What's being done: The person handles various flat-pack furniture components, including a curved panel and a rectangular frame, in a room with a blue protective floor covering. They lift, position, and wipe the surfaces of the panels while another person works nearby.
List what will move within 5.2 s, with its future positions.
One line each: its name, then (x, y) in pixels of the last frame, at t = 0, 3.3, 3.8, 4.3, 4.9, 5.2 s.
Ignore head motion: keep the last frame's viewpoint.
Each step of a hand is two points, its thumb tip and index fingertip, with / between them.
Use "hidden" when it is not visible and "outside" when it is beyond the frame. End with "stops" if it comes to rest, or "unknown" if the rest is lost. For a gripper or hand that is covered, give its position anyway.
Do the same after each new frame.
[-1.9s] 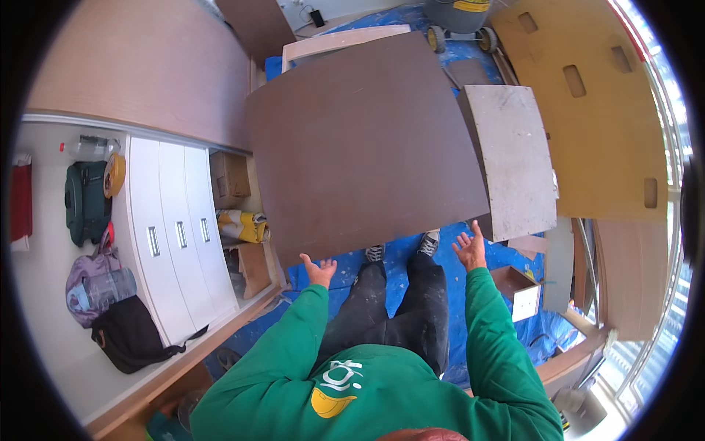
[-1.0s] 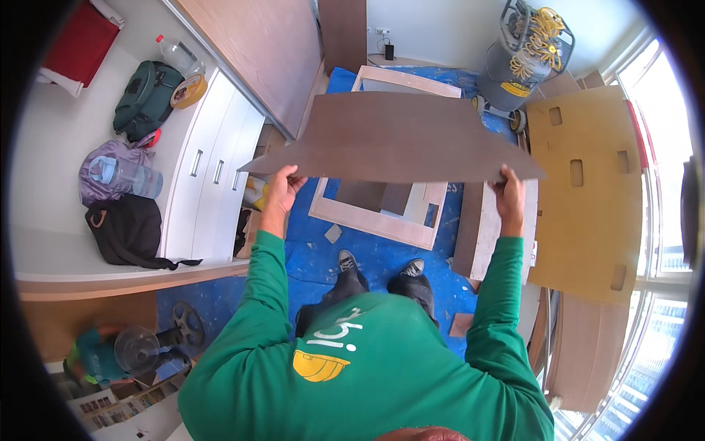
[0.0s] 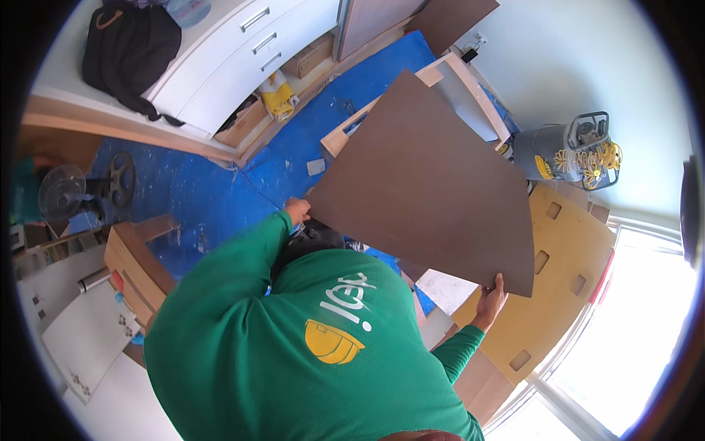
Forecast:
large dark brown laminate sheet: (430, 187) (559, 89) (563, 27) (541, 4) outside (520, 3)

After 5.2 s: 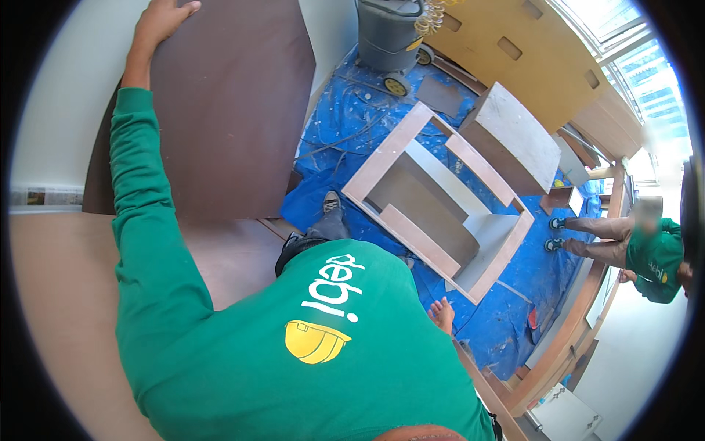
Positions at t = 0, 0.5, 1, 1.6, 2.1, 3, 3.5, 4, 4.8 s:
large dark brown laminate sheet: (226, 110) (254, 72) (284, 51) (293, 41) (316, 37) (309, 37) (309, 37) (309, 37) (319, 40)
left hand: (196, 3)/outside outside outside outside outside (267, 207)/(266, 209) (284, 192)/(283, 189) (291, 184)/(288, 187) (297, 64)/(293, 66)
right hand: (445, 298)/(440, 300) (443, 298)/(439, 300) (412, 316)/(409, 318) (361, 320)/(359, 325) (332, 315)/(329, 320) (376, 272)/(374, 276) (411, 260)/(409, 262) (382, 296)/(379, 297) (384, 295)/(382, 300)

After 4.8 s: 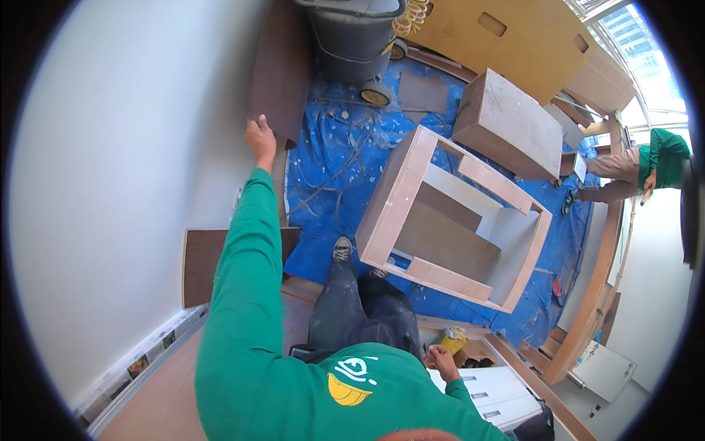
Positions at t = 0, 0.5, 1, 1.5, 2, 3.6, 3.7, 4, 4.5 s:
large dark brown laminate sheet: (281, 72) (269, 56) (273, 82) (258, 49) (263, 64) (289, 53) (285, 55) (287, 49) (291, 57)
left hand: (263, 117)/(258, 119) (247, 59)/(238, 60) (262, 110)/(255, 112) (240, 41)/(236, 42) (250, 74)/(247, 77) (288, 72)/(285, 79) (289, 73)/(285, 80) (293, 76)/(284, 79) (281, 88)/(251, 84)
right hand: (431, 347)/(429, 349) (444, 328)/(442, 330) (424, 315)/(422, 319) (422, 299)/(421, 301) (367, 184)/(372, 188) (310, 109)/(315, 112) (324, 131)/(329, 133) (407, 276)/(413, 273) (405, 329)/(405, 328)

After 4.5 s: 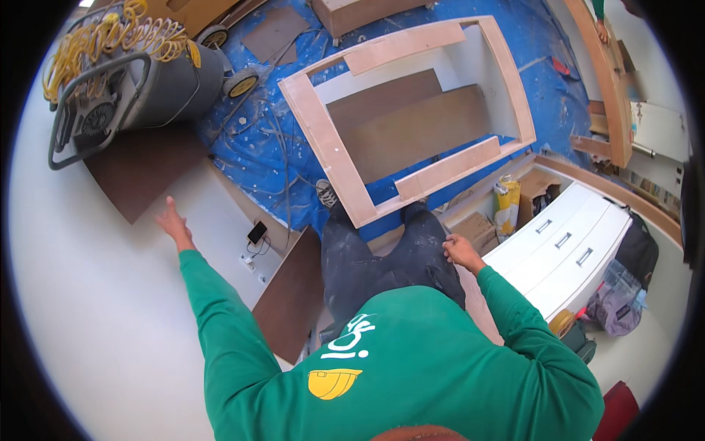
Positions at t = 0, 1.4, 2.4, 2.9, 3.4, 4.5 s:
left hand: (172, 195)/(160, 212) (360, 219)/(352, 213) (444, 194)/(431, 191) (457, 177)/(447, 178) (506, 165)/(490, 168) (486, 159)/(479, 160)
right hand: (446, 243)/(447, 238) (492, 231)/(491, 228) (565, 157)/(560, 154) (565, 131)/(560, 127) (557, 91)/(550, 86) (461, 100)/(456, 95)

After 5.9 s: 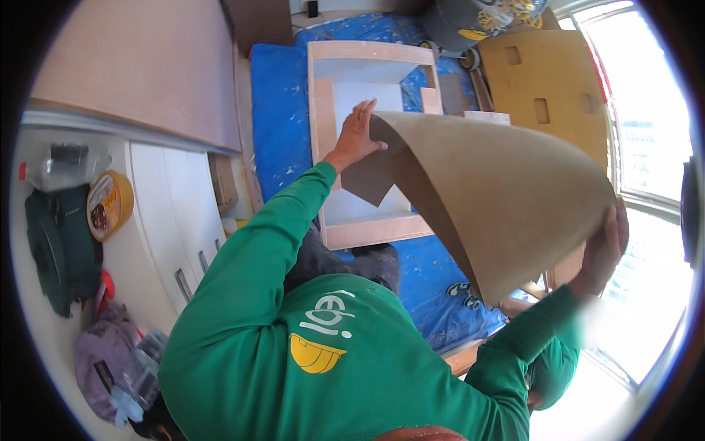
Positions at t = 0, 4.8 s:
long olive-brown laminate strip: (507, 193) (618, 74)
notched brown laminate strip: (402, 176) outside
right hand: (612, 211)/(608, 193) (573, 222)/(576, 221)

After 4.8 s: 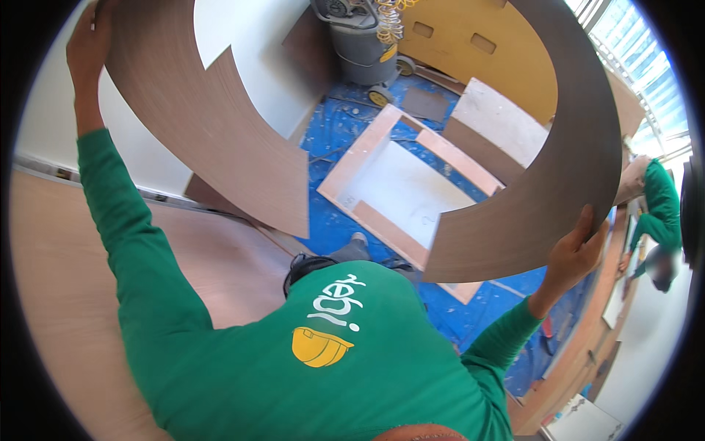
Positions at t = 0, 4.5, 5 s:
long olive-brown laminate strip: (573, 165) (469, 3) outside
right hand: (592, 209)/(593, 203) (427, 6)/(440, 9) outside

